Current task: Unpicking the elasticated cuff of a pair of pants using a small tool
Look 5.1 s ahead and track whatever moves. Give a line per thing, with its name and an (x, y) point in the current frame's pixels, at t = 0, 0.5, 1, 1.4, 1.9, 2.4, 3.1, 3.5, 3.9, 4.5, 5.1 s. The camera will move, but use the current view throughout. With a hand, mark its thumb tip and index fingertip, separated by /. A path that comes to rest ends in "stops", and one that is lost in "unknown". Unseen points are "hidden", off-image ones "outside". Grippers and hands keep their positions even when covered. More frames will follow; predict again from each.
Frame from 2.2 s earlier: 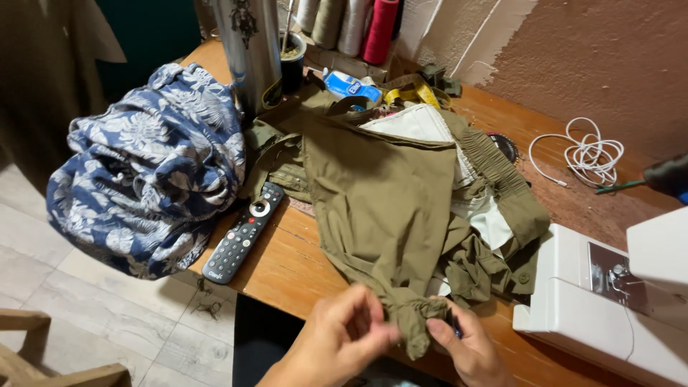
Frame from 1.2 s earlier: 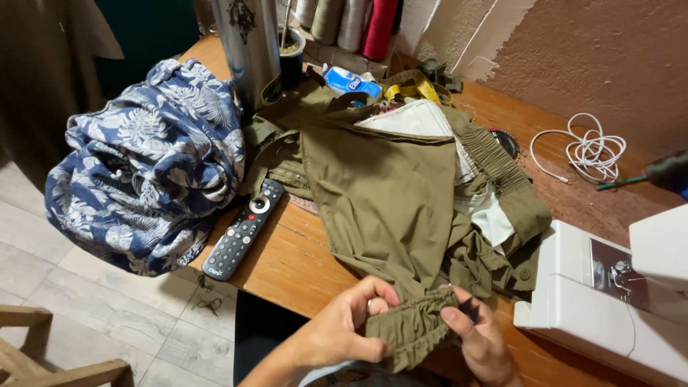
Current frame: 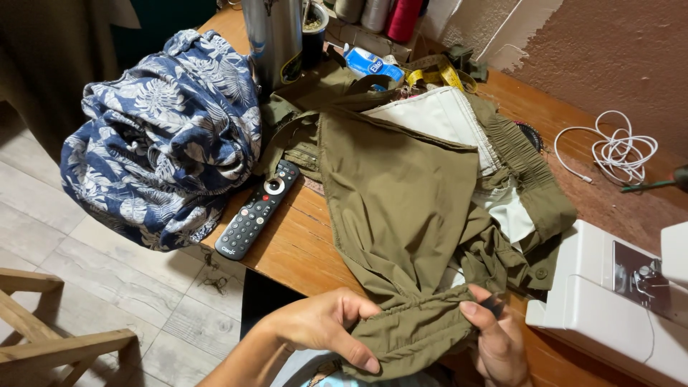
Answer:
small blue thread snips: (492, 306) hidden hidden hidden hidden hidden hidden hidden (478, 346) (478, 343) (475, 338)
left hand: (373, 372)/(383, 355) (393, 361)/(370, 345) (378, 342)/(367, 354) (372, 341)/(364, 354) (367, 336)/(356, 348) (361, 331)/(351, 348) (391, 334)/(374, 347) (379, 330)/(362, 338) (365, 340)/(345, 335) (363, 327)/(344, 331) (364, 335)/(355, 327)
right hand: (469, 302)/(468, 285) (409, 373)/(404, 300) (446, 355)/(445, 352) (452, 348)/(452, 355) (456, 334)/(465, 343) (468, 317)/(473, 340) (454, 315)/(442, 334) (409, 327)/(421, 320) (458, 313)/(464, 331) (475, 307)/(464, 329) (464, 306)/(462, 327)

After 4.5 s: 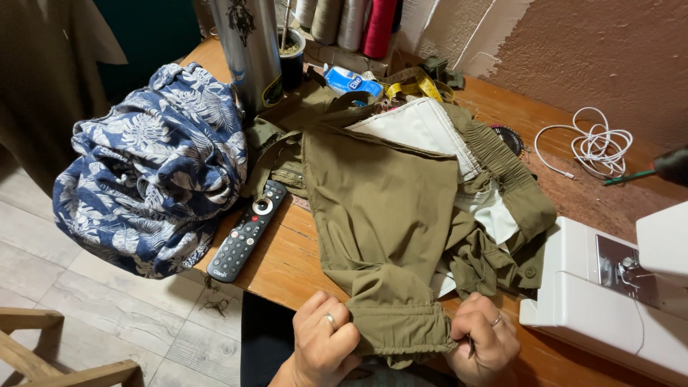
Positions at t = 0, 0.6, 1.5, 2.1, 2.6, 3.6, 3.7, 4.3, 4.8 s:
small blue thread snips: (470, 346) (467, 341) (459, 314) (444, 292) (437, 305) (421, 331) stops
left hand: (352, 339)/(337, 345) (354, 347)/(347, 340) (357, 329)/(382, 312) (388, 337)/(400, 323) (391, 312)/(393, 318) (398, 315)/(397, 327) stops
right hand: (464, 311)/(455, 333) (454, 310)/(453, 332) (446, 313)/(445, 319) (407, 302)/(415, 288) (434, 336)/(419, 346) (415, 337)/(431, 353) stops

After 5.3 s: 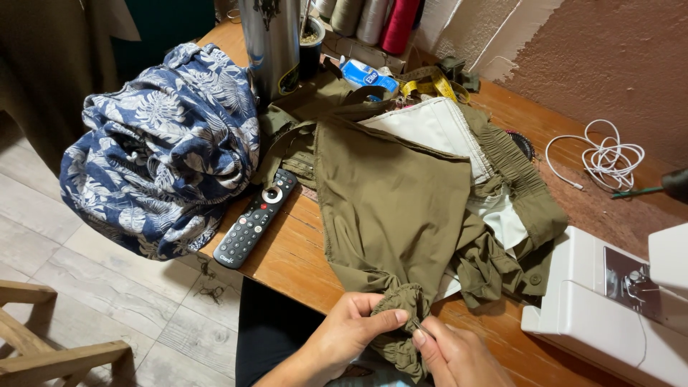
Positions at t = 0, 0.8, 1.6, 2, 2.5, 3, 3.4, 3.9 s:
small blue thread snips: (424, 331) (430, 340) (446, 322) (442, 332) (467, 319) (443, 331) (426, 339) (429, 344)
left hand: (407, 315)/(405, 326) (409, 322)/(412, 326) (404, 339)/(404, 326) (404, 340)/(406, 327) (405, 336)/(404, 323) (406, 326)/(408, 323) (407, 322)/(411, 324) (411, 328)/(410, 330)
right hand: (418, 334)/(427, 350) (415, 338)/(420, 335) (413, 329)/(410, 297) (408, 321)/(408, 317) (439, 300)/(440, 301) (447, 337)/(434, 355) (425, 348)/(423, 359) (427, 351)/(432, 372)

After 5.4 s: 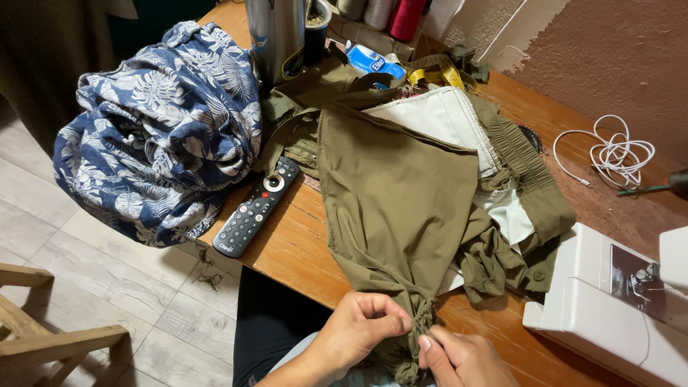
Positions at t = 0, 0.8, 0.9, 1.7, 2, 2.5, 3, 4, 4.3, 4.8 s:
right hand: (424, 339)/(427, 363) (424, 346)/(426, 366) (423, 347)/(425, 365) (423, 344)/(425, 364) (423, 345)/(424, 363) (423, 347)/(424, 363) (423, 343)/(424, 363) (420, 337)/(422, 359) (420, 337)/(421, 355) (420, 333)/(419, 351)

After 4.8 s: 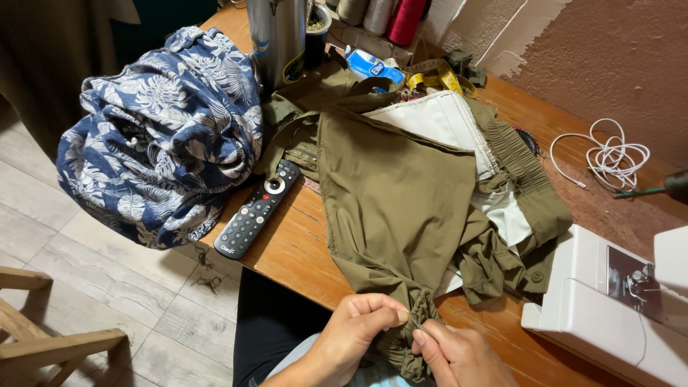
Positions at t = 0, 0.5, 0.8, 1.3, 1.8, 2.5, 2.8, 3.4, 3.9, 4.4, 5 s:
small blue thread snips: (420, 328) (420, 327) (419, 328) (420, 328) (420, 328) (419, 327) (420, 324) (425, 331) (424, 330) (423, 329) (481, 323)
left hand: (403, 316)/(409, 319) (403, 315)/(408, 317) (406, 315)/(408, 318) (407, 317)/(408, 320) (407, 317)/(409, 321) (406, 315)/(408, 319) (406, 317)/(408, 320) (403, 315)/(406, 318) (403, 315)/(405, 317) (402, 314)/(405, 317) (412, 330)/(402, 315)
right hand: (420, 334)/(419, 352) (422, 334)/(419, 351) (420, 336)/(419, 351) (419, 337)/(421, 355) (420, 337)/(420, 353) (419, 335)/(421, 354) (418, 329)/(420, 354) (419, 335)/(418, 357) (419, 336)/(417, 355) (416, 334)/(417, 356) (436, 318)/(444, 316)

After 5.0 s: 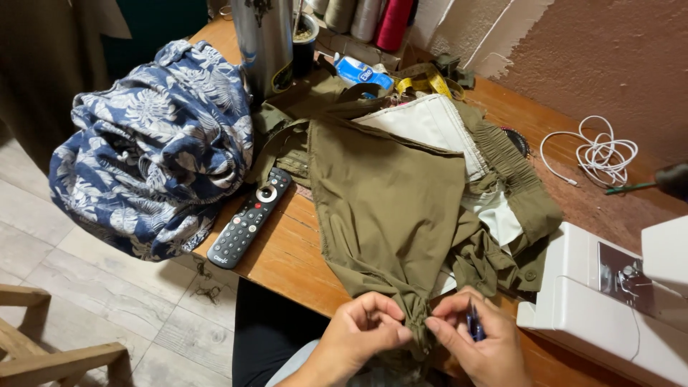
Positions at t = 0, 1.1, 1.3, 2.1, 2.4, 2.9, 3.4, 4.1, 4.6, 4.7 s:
small blue thread snips: (474, 324) (453, 338) (471, 331) (480, 336) (461, 338) (463, 358) (474, 357) (481, 320) stops
left hand: (407, 333)/(397, 318) (361, 318)/(361, 310) (351, 328)/(356, 311) (403, 336)/(404, 331) (396, 335)/(393, 316) (400, 367)/(382, 346) (412, 360)/(384, 354) (417, 372)/(422, 364) (396, 365)/(396, 361) (395, 369)/(399, 365)
right hand: (430, 320)/(437, 319) (425, 352)/(419, 331) (443, 327)/(438, 317) (445, 344)/(430, 306) (425, 334)/(412, 309) (430, 351)/(428, 349) (456, 357)/(448, 365) (466, 314)/(467, 322) (480, 315)/(480, 321) (467, 319)/(465, 330)

